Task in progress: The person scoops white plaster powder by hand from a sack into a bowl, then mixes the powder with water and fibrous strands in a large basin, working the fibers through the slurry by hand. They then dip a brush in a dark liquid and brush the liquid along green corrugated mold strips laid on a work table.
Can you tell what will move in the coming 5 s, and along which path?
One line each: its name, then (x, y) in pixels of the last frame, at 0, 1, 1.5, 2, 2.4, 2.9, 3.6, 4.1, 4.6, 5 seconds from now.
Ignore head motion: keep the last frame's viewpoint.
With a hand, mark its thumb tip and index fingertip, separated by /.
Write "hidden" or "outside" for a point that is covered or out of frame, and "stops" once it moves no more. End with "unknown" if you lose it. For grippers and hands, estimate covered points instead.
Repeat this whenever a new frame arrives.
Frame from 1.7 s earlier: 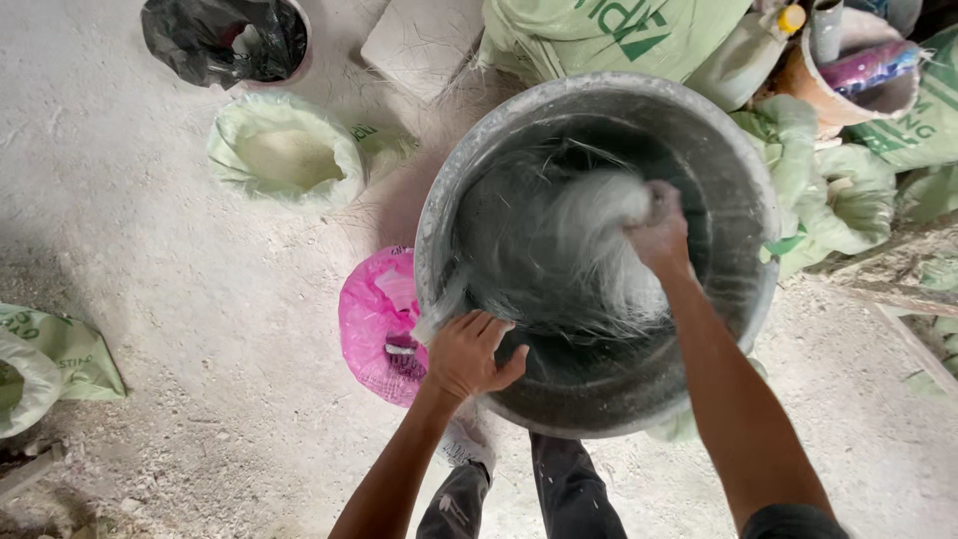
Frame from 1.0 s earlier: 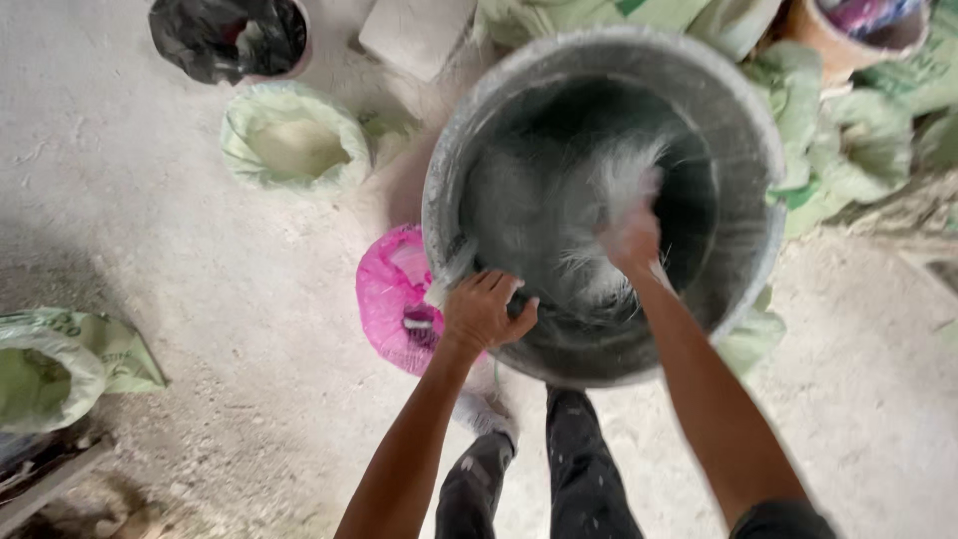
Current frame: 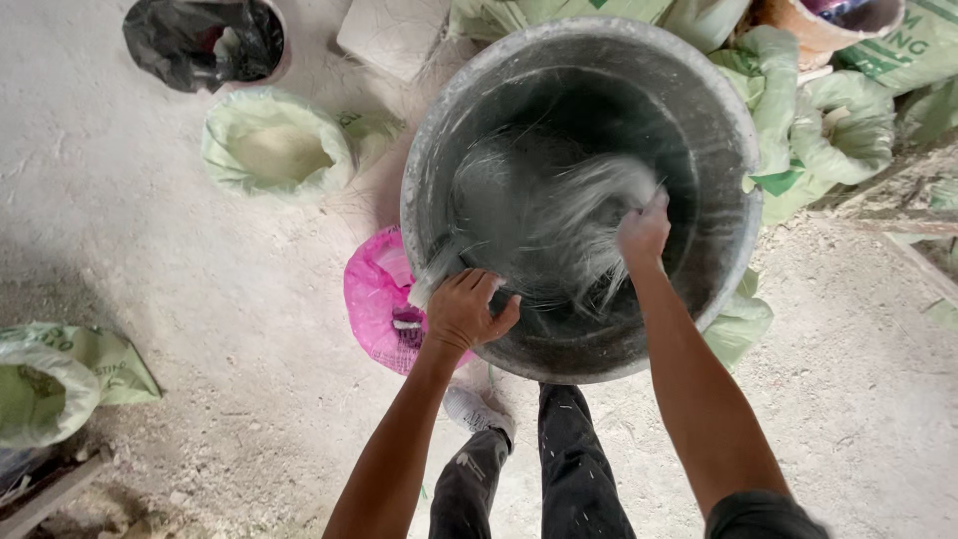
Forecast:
bunch of white fiber strands: (602, 217) (579, 199) (536, 192) (536, 192) (521, 225) (555, 235) (573, 257) (574, 244) (584, 245) (583, 252)
left hand: (513, 296)/(497, 285) (512, 297)/(497, 278) (505, 224)/(503, 232) (514, 162)/(484, 165) (519, 224)/(471, 228) (541, 220)/(540, 223) (555, 224)/(547, 228) (555, 235)/(505, 237) (577, 270)/(506, 242) (565, 256)/(500, 254)
right hand: (612, 209)/(615, 217) (574, 197)/(570, 201) (536, 246)/(527, 246) (562, 174)/(561, 170) (510, 251)/(515, 250) (550, 228)/(559, 222) (554, 226)/(547, 218) (582, 213)/(580, 206) (573, 221)/(565, 218) (584, 228)/(579, 212)

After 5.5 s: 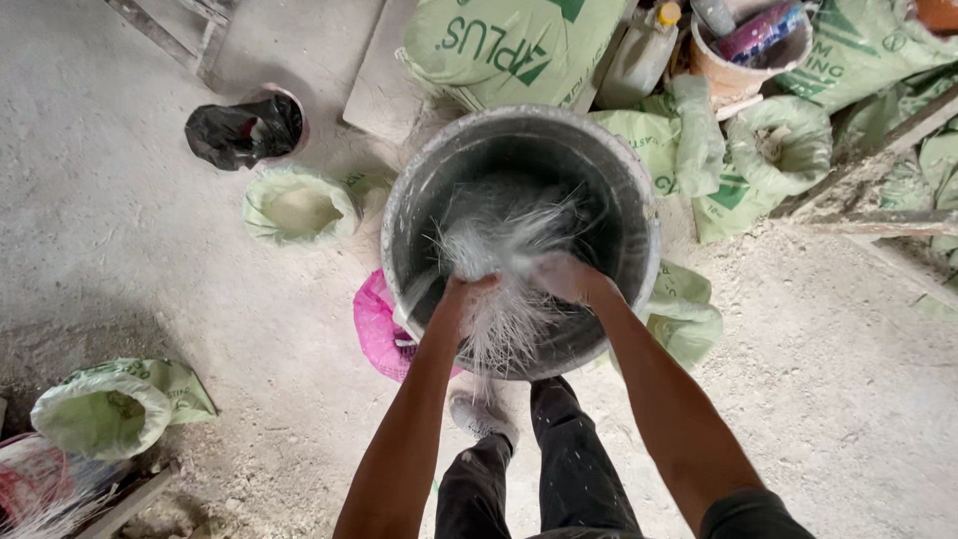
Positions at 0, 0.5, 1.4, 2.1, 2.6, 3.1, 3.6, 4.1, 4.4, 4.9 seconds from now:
bunch of white fiber strands: (501, 277) (494, 277) (489, 276) (498, 277) (527, 264) (543, 238) (533, 224) (551, 226) (542, 233) (528, 243)
left hand: (505, 270)/(474, 262) (495, 259)/(475, 256) (481, 254)/(492, 255) (495, 255)/(480, 245) (470, 254)/(480, 253) (466, 264)/(465, 263) (461, 271)/(473, 266) (466, 279)/(468, 274) (467, 282)/(470, 280) (471, 280)/(476, 281)
right hand: (529, 253)/(528, 248) (530, 238)/(526, 246) (519, 224)/(528, 223) (501, 258)/(498, 260) (511, 255)/(515, 235) (530, 245)/(555, 201) (536, 239)/(560, 190) (544, 234)/(562, 202) (541, 232)/(553, 204) (527, 224)/(528, 225)

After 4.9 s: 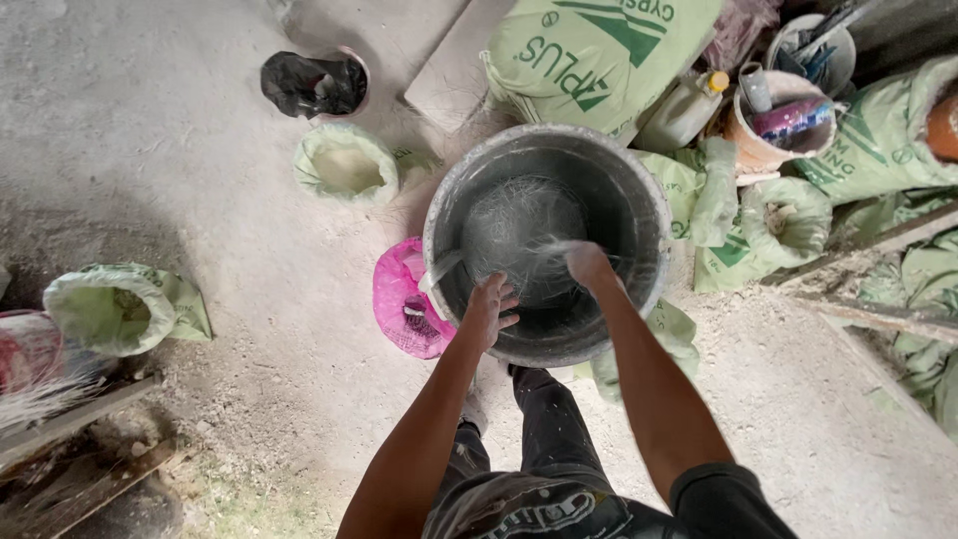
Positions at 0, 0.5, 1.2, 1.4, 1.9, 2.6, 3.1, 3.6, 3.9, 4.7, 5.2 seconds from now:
bunch of white fiber strands: (551, 252) (521, 233) (521, 233) (521, 233) hidden hidden hidden hidden hidden hidden hidden
left hand: (504, 268)/(502, 272) (496, 257)/(497, 263) (319, 299)/(361, 286) (201, 317)/(240, 307) (57, 315)/(101, 307) outside outside outside outside outside outside
right hand: (562, 234)/(561, 234) (575, 218)/(603, 213) (473, 246)/(505, 227) (341, 266)/(367, 241) (112, 216)/(139, 188) outside outside outside outside outside outside

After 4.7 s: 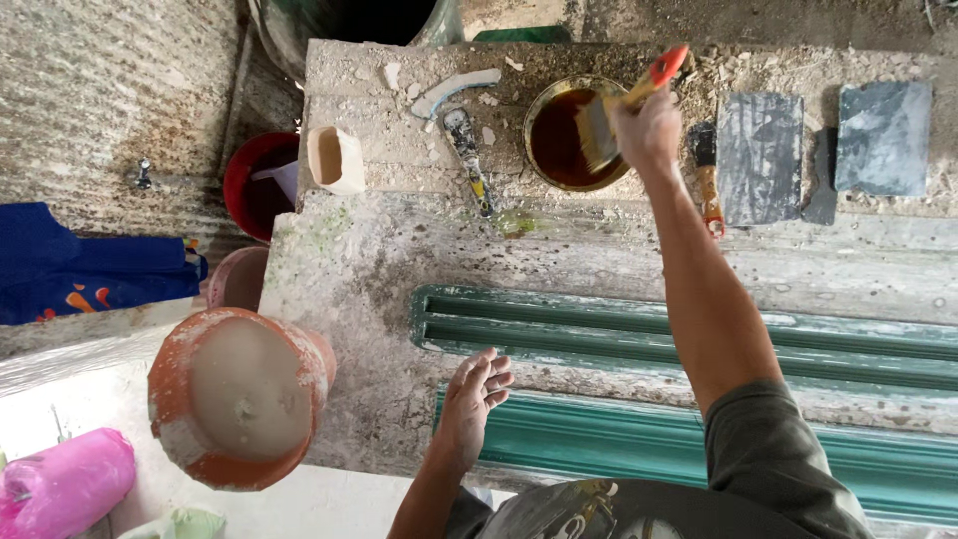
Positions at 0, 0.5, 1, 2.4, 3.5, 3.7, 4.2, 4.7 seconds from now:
yellow paintbrush with red-tipped handle: (626, 108) (678, 72) (627, 127) outside outside outside outside outside
left hand: (479, 362)/(494, 353) (471, 357)/(485, 348) (462, 359)/(477, 350) (660, 411)/(666, 402) outside outside outside outside
right hand: (615, 100)/(629, 98) (658, 74)/(665, 64) (646, 108)/(656, 108) outside outside outside outside outside

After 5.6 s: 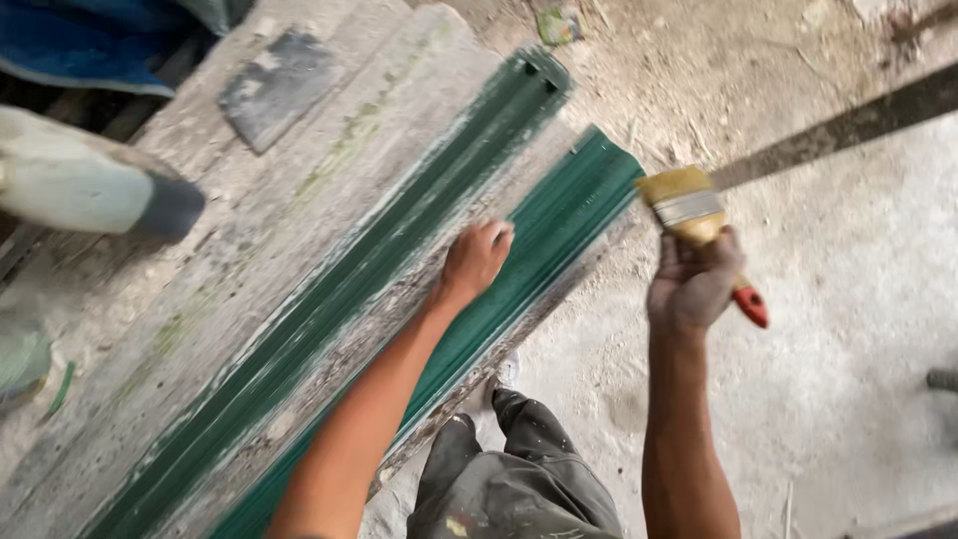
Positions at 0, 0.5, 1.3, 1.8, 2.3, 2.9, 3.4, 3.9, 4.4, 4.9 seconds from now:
yellow paintbrush with red-tipped handle: (700, 232) (681, 273) (602, 106) (543, 144) (101, 411) outside outside outside outside outside
left hand: (510, 234)/(508, 226) (572, 185)/(572, 144) (376, 336)/(334, 318) (310, 383)/(281, 373) (204, 507)/(195, 488) outside outside outside outside outside
right hand: (734, 232)/(724, 214) (703, 283)/(705, 268) (630, 87)/(624, 75) (547, 145)/(543, 138) (125, 418)/(127, 409) outside outside outside outside outside

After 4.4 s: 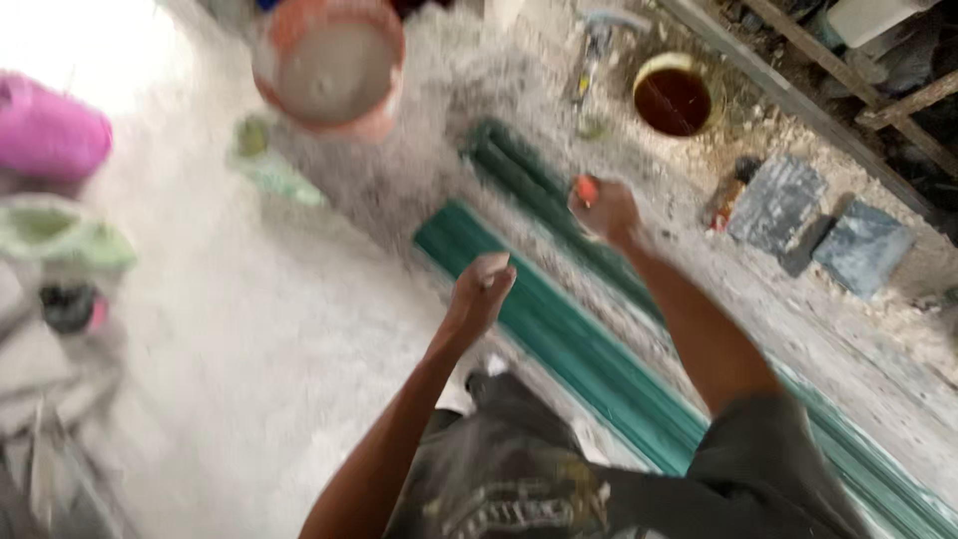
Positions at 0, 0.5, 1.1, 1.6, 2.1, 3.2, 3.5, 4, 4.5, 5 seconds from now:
yellow paintbrush with red-tipped handle: (582, 195) (684, 311) (532, 171) (620, 281) (873, 500) (468, 166) (545, 276) (753, 460) outside (555, 345)
left hand: (507, 268)/(501, 252) (499, 266)/(498, 258) (441, 234)/(444, 230) (472, 248)/(475, 244) (572, 305)/(568, 298) (418, 239)/(421, 238) (445, 263)/(441, 251) (555, 333)/(544, 315) (550, 351)/(537, 332) (462, 302)/(446, 283)
right hand: (559, 184)/(568, 170) (670, 314)/(670, 314) (522, 174)/(529, 176) (620, 288)/(621, 283) (862, 495)/(862, 488) (465, 173)/(467, 168) (544, 297)/(546, 272) (754, 468)/(756, 452) outside (539, 350)/(557, 337)

